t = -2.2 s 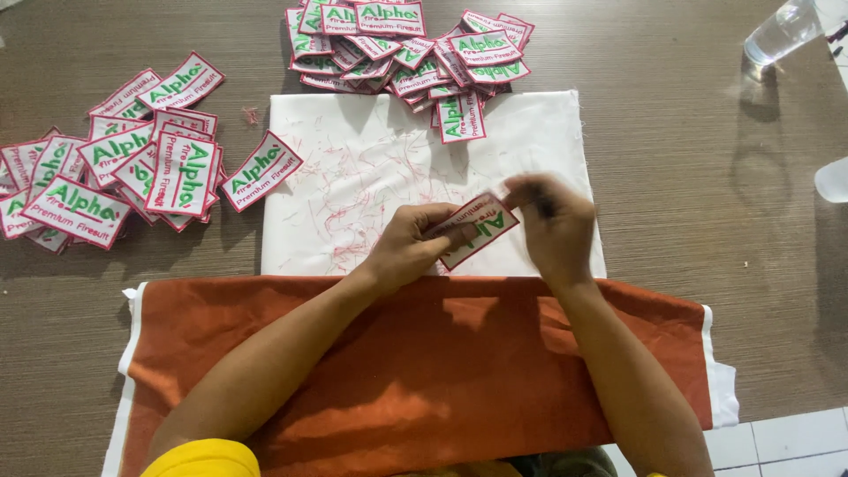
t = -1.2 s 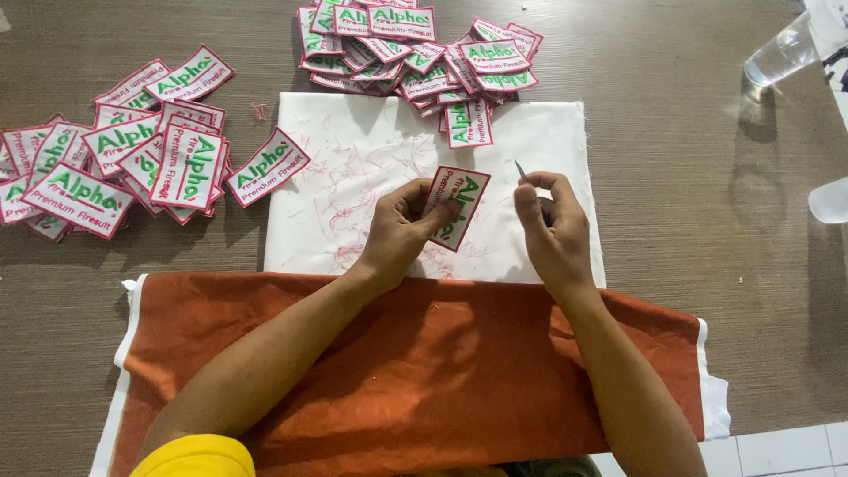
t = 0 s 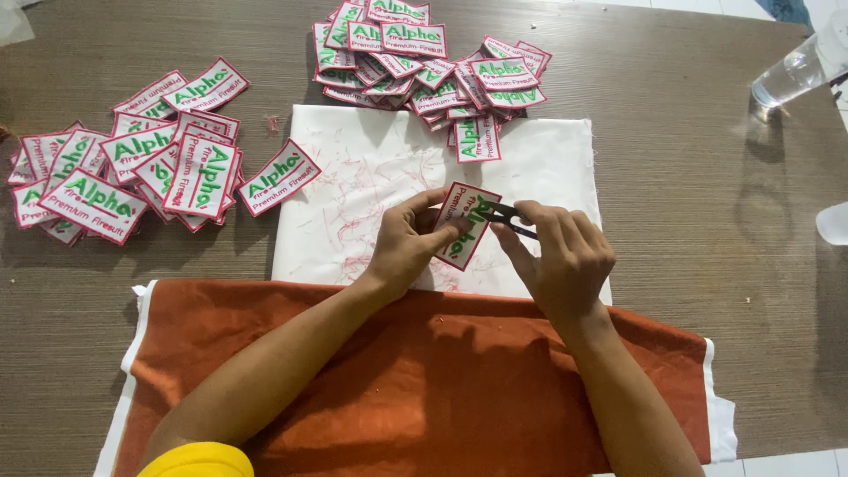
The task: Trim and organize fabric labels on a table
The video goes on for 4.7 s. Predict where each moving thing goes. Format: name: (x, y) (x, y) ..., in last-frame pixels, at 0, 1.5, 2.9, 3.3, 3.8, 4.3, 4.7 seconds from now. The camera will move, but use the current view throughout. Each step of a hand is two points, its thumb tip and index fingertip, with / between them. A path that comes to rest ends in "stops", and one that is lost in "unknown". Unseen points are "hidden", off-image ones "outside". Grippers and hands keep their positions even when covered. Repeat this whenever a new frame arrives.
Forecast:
black thread snips: (509, 219) (523, 232) (514, 226) (528, 229) (515, 231) (526, 223) (515, 225)
right hand: (494, 224)/(517, 203) (497, 227)/(513, 221) (496, 226)/(521, 214) (504, 229)/(521, 217) (493, 231)/(519, 218) (504, 222)/(525, 213) (498, 223)/(526, 213)

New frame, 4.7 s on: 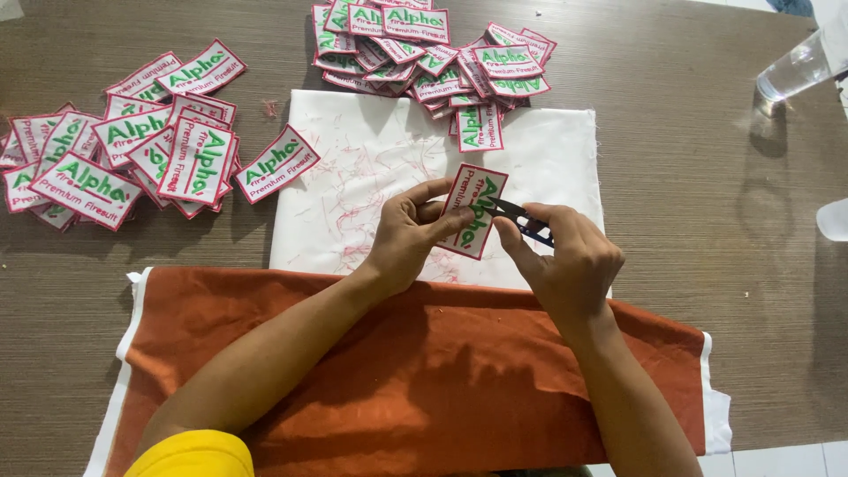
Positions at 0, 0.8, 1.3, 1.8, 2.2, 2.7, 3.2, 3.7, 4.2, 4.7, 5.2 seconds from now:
red-bordered Alpha fabric label: (470, 211) (469, 207) (469, 212) (471, 211) (472, 215) (479, 220) (479, 218) (479, 220) (480, 222) (476, 225) (486, 228)
black thread snips: (519, 219) (524, 218) (514, 220) (528, 218) (525, 225) (526, 218) (522, 220) (518, 222) (529, 225) (526, 227) (593, 196)
right hand: (501, 217)/(531, 207) (503, 216)/(528, 204) (494, 218)/(522, 206) (504, 216)/(523, 208) (504, 218)/(521, 216) (503, 218)/(532, 208) (502, 218)/(533, 207) (498, 218)/(528, 206) (501, 222)/(523, 213) (502, 217)/(522, 218) (552, 184)/(547, 194)

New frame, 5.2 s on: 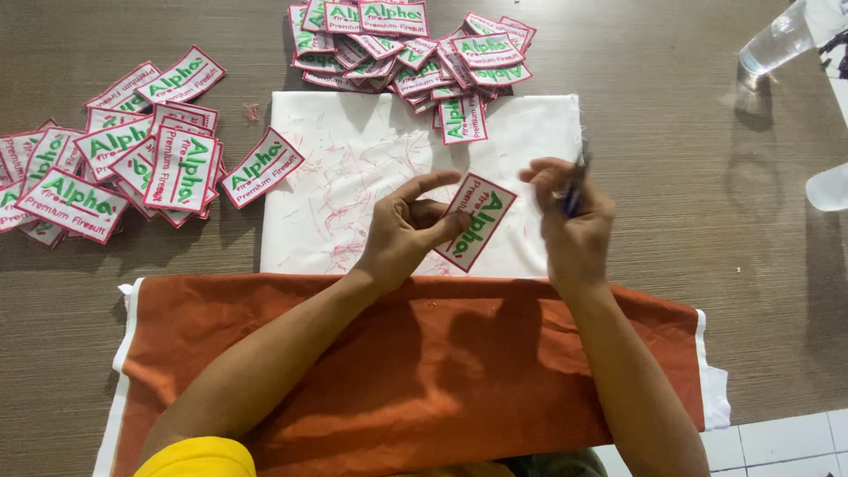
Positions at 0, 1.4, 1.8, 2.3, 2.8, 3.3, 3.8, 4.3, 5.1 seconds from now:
red-bordered Alpha fabric label: (473, 221) (493, 213) (472, 189) (471, 192) (474, 197) (476, 201) (477, 206) (480, 200) (459, 195)
black thread snips: (576, 183) (548, 195) (506, 200) (496, 202) (495, 207) (505, 211) (510, 216) (529, 211) (502, 204)
left hand: (469, 223)/(459, 175) (479, 240)/(480, 225) (457, 199)/(461, 188) (454, 199)/(459, 195) (459, 204)/(466, 195) (459, 209)/(467, 200) (459, 212)/(469, 207) (463, 210)/(470, 202) (459, 211)/(460, 194)
right hand: (535, 173)/(531, 184) (527, 187)/(520, 194) (495, 209)/(518, 188) (481, 209)/(503, 188) (479, 211)/(504, 190) (486, 211)/(502, 205) (485, 212)/(502, 204) (493, 204)/(499, 206) (484, 205)/(509, 188)

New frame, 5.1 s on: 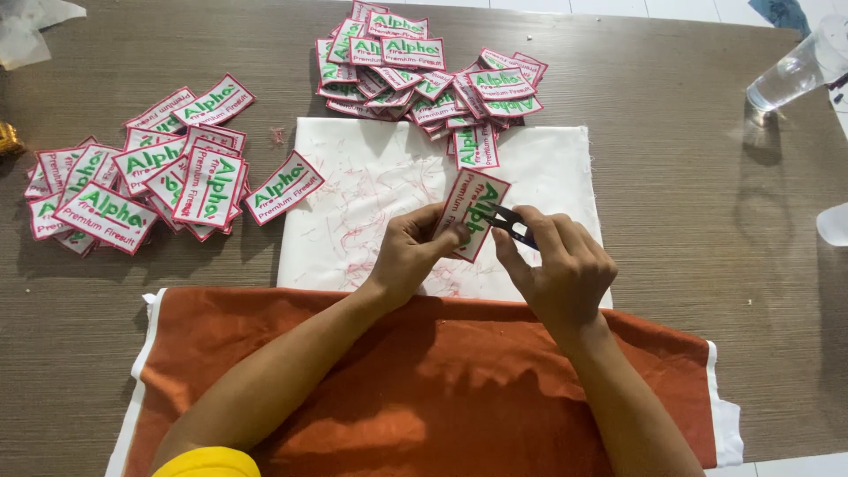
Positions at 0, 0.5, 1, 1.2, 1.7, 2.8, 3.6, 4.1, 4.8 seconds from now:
red-bordered Alpha fabric label: (470, 215) (469, 224) (468, 224) (470, 224) (468, 228) (489, 219) (496, 223) (475, 201) (482, 209)
black thread snips: (511, 224) (505, 226) (507, 228) (506, 228) (510, 234) (537, 230) (543, 229) (504, 231) (536, 229)
left hand: (470, 229)/(472, 213) (473, 228)/(475, 216) (473, 230)/(473, 219) (474, 230)/(475, 219) (470, 233)/(473, 226) (433, 198)/(472, 193) (475, 232)/(481, 220) (469, 221)/(475, 212) (472, 223)/(479, 213)
right hand: (494, 225)/(519, 209) (493, 227)/(512, 212) (491, 227)/(514, 212) (491, 231)/(512, 215) (492, 232)/(505, 227) (502, 224)/(503, 230) (516, 218)/(522, 221) (483, 232)/(507, 224) (514, 218)/(517, 227)

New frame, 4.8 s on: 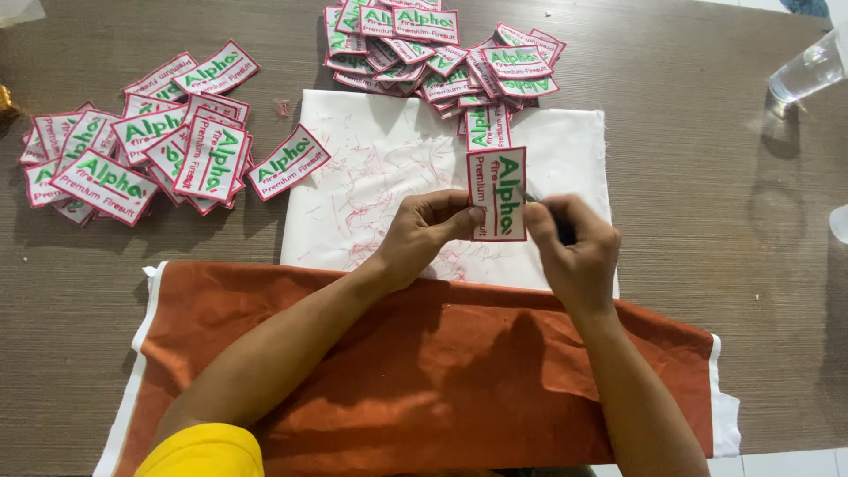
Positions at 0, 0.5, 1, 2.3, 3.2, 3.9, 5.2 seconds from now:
red-bordered Alpha fabric label: (497, 195) (497, 206) (522, 240) (474, 226) (477, 232) (489, 239) (520, 207)
black thread snips: (553, 217) (539, 205) (596, 200) (518, 216) (520, 223) (549, 219) (598, 198)
left hand: (486, 208)/(494, 199) (494, 222)/(497, 222) (500, 260)/(505, 253) (483, 211)/(486, 198) (481, 219)/(490, 208) (492, 226)/(496, 215) (485, 239)/(499, 186)
right hand: (530, 206)/(532, 215) (487, 225)/(509, 212) (571, 184)/(555, 188) (501, 214)/(532, 203) (497, 225)/(526, 220) (498, 232)/(525, 209) (571, 191)/(557, 197)

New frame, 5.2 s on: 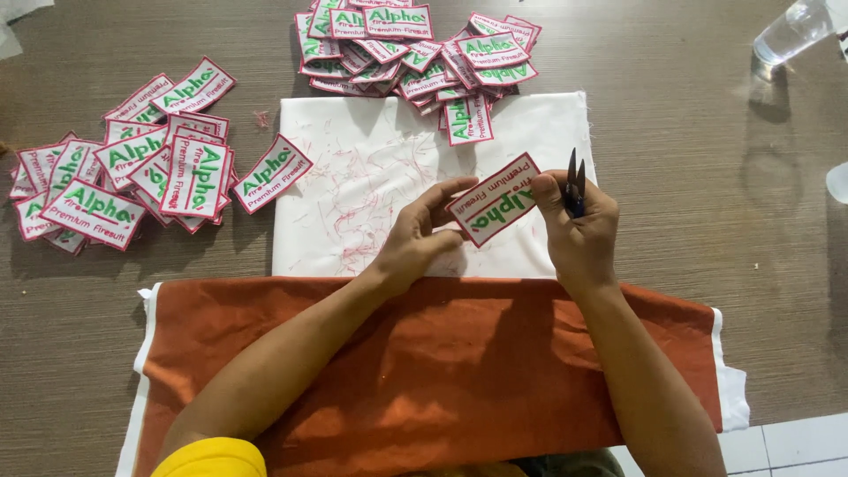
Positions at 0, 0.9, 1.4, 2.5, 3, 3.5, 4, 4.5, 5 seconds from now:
red-bordered Alpha fabric label: (498, 200) (471, 181) (459, 186) (459, 193) (459, 190) (460, 191) (462, 193) (468, 191) (469, 191)
black thread snips: (575, 184) (511, 199) (500, 204) (495, 208) (496, 206) (494, 209) (497, 211) (507, 214) (515, 214)
left hand: (466, 236)/(476, 181) (469, 214)/(460, 185) (469, 212)/(461, 187) (466, 210)/(461, 184) (466, 209)/(455, 182) (467, 212)/(458, 187) (470, 218)/(455, 169) (466, 217)/(454, 170) (466, 211)/(452, 172)
right hand: (546, 180)/(535, 187) (490, 202)/(515, 184) (483, 206)/(506, 189) (483, 210)/(502, 198) (481, 205)/(504, 194) (480, 210)/(503, 197) (486, 212)/(499, 204) (488, 213)/(505, 205) (491, 208)/(505, 207)

